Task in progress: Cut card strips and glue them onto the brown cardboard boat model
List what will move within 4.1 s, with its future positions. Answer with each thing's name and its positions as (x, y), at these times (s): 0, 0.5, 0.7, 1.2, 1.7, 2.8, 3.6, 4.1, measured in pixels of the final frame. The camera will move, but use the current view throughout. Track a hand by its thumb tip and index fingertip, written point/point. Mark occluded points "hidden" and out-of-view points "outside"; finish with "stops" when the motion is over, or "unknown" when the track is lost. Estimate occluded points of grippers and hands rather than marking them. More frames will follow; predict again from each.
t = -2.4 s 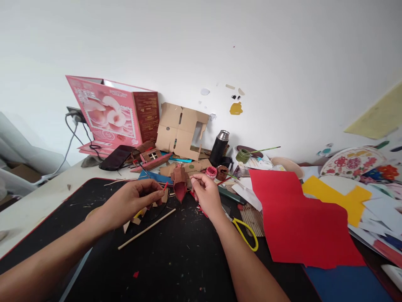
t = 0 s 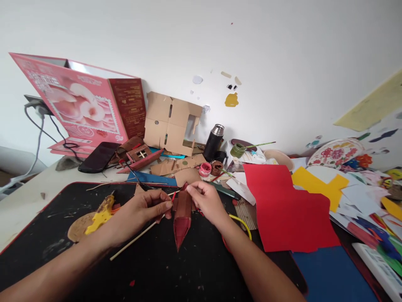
small red card strip on a thin stick: (178, 191) (187, 211) (187, 214) (191, 216) (194, 213) (195, 215) (200, 214) (197, 213)
left hand: (178, 202)/(171, 211) (193, 218)/(186, 225) (199, 227)/(188, 233) (201, 226)/(190, 236) (198, 235)/(197, 238) (202, 230)/(205, 229) (190, 193)/(191, 186) (189, 186)/(186, 185)
right hand: (185, 185)/(186, 192) (188, 212)/(188, 216) (189, 216)/(189, 219) (193, 221)/(192, 220) (195, 217)/(195, 221) (198, 216)/(196, 221) (202, 216)/(201, 222) (197, 216)/(197, 222)

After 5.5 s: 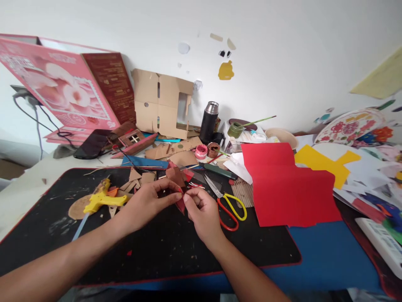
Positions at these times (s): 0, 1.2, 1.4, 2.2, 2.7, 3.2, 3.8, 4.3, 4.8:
small red card strip on a thin stick: (183, 192) (170, 165) (173, 164) hidden hidden hidden hidden hidden hidden
left hand: (185, 194)/(182, 197) (152, 196)/(149, 201) (151, 196)/(149, 202) (158, 201)/(161, 203) (165, 197)/(170, 199) (168, 198)/(172, 202) (167, 195)/(170, 200) (166, 196)/(169, 201) (169, 200)/(171, 200)
right hand: (184, 195)/(185, 200) (169, 170)/(171, 172) (170, 170)/(174, 173) (185, 171)/(198, 181) (186, 172)/(200, 182) (186, 174)/(199, 184) (185, 175)/(198, 184) stops

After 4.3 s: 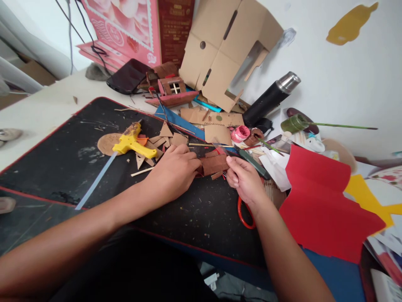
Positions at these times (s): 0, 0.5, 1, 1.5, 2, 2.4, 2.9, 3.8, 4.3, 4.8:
brown and red cardboard boat model: (212, 164) (212, 164) (211, 165) (212, 165) (212, 165) (212, 165) (212, 166) (210, 167) (207, 154) (202, 145)
left hand: (195, 169)/(195, 173) (197, 173)/(199, 174) (201, 177)/(199, 176) (202, 176)/(199, 176) (201, 175)/(200, 176) (203, 176)/(199, 177) (203, 177)/(200, 179) (203, 168)/(202, 149) (211, 164)/(203, 141) (204, 149)/(194, 135)
right hand: (227, 156)/(230, 170) (227, 156)/(229, 169) (227, 157)/(228, 167) (227, 157)/(227, 167) (227, 156)/(229, 169) (227, 156)/(228, 168) (227, 156)/(228, 168) (227, 149)/(230, 163) (234, 140)/(229, 148) (217, 158)/(217, 162)

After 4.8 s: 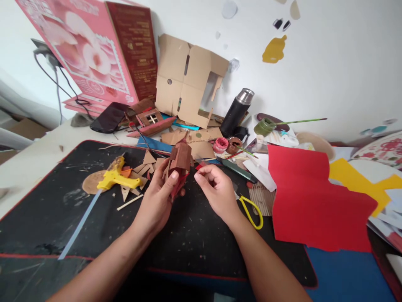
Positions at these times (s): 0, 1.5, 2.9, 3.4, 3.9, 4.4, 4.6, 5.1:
left hand: (178, 169)/(172, 157) (184, 175)/(177, 161) (184, 172)/(183, 165) stops

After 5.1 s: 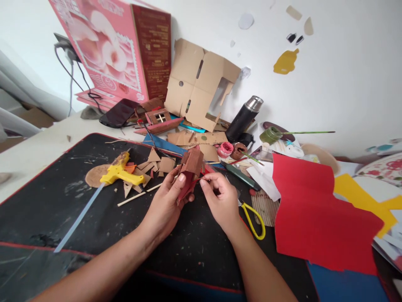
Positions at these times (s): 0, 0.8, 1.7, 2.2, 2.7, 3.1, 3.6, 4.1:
left hand: (188, 173)/(188, 169) (189, 177)/(185, 167) (193, 179)/(188, 167) stops

